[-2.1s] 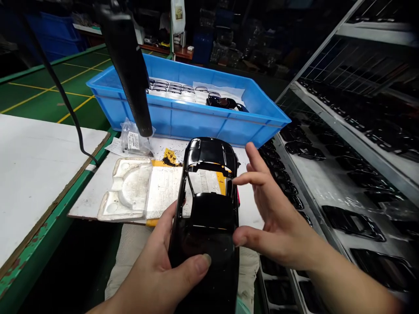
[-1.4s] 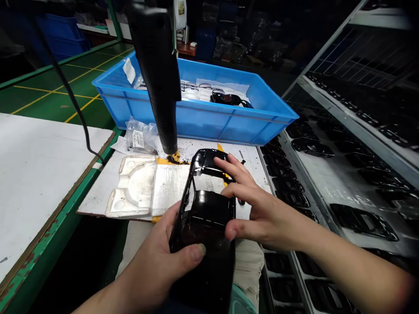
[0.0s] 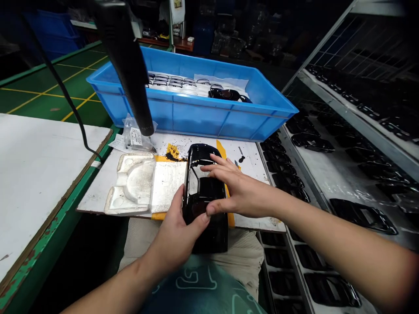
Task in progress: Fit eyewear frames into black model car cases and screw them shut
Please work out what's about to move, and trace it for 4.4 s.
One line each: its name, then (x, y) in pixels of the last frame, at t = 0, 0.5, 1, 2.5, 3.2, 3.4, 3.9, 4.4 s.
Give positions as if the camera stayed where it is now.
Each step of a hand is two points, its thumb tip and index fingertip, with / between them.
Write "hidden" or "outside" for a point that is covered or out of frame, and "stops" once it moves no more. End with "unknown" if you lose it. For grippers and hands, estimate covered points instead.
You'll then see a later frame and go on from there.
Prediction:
black model car shell: (206, 197) (202, 189) (199, 187) (203, 188) (203, 187) (201, 186) stops
tinted plastic window piece: (204, 208) (202, 197) hidden (206, 197) (205, 199) (203, 198) (206, 192) (204, 193)
left hand: (209, 210)/(191, 184) (198, 207)/(190, 189) (198, 198)/(196, 188) (202, 185)/(202, 187) (209, 211)/(195, 187) (210, 217)/(197, 189) (210, 218)/(198, 187) (216, 212)/(199, 193)
right hand: (207, 213)/(205, 182) (198, 197)/(198, 179) (192, 195)/(199, 186) (207, 190)/(194, 176) (218, 206)/(222, 209) (213, 208)/(219, 213) (217, 199)/(220, 201) (203, 189)/(201, 182)

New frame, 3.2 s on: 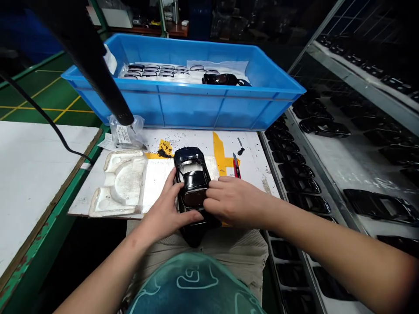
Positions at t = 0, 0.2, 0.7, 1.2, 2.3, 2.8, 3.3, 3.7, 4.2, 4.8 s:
tinted plastic window piece: (195, 199) (194, 198) (195, 192) (194, 192) (193, 189) (192, 199) (197, 199) stops
left hand: (200, 212)/(187, 185) (201, 218)/(189, 188) (200, 220)/(190, 186) (207, 213)/(191, 192) (195, 194)/(191, 191) (201, 207)/(189, 187) (197, 202)/(189, 189) (191, 197)/(189, 186) (185, 186)/(190, 187) (194, 239)/(184, 200)
right hand: (209, 207)/(214, 210) (203, 209)/(210, 214) (207, 200)/(210, 201) (195, 188)/(190, 180) (194, 185)/(189, 178) (200, 237)/(198, 184) (219, 219)/(213, 192) (211, 234)/(210, 188) (211, 230)/(209, 185) (220, 247)/(222, 212)

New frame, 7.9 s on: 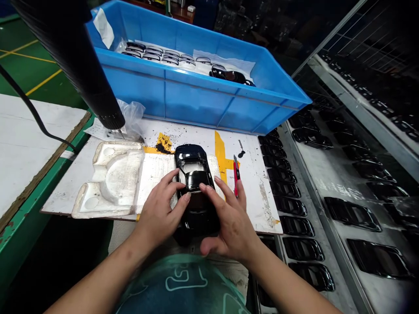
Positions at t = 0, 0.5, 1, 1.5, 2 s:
black model car shell: (196, 188) (199, 188) (203, 189) (205, 188) (200, 188)
tinted plastic window piece: (198, 201) (197, 201) (203, 201) (207, 202) (200, 200)
left hand: (187, 194)/(186, 188) (180, 190)/(184, 182) (193, 230)/(188, 192) (204, 226)/(196, 188) (182, 214)/(173, 185)
right hand: (196, 259)/(205, 186) (183, 268)/(196, 189) (212, 258)/(222, 192) (206, 260)/(217, 186) (229, 215)/(231, 219)

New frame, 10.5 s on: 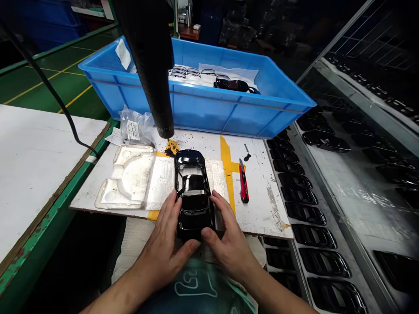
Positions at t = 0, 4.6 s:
black model car shell: (194, 192) outside
black model car shell: (335, 294) (336, 305)
right hand: (202, 227)/(211, 197) (324, 299)/(329, 305)

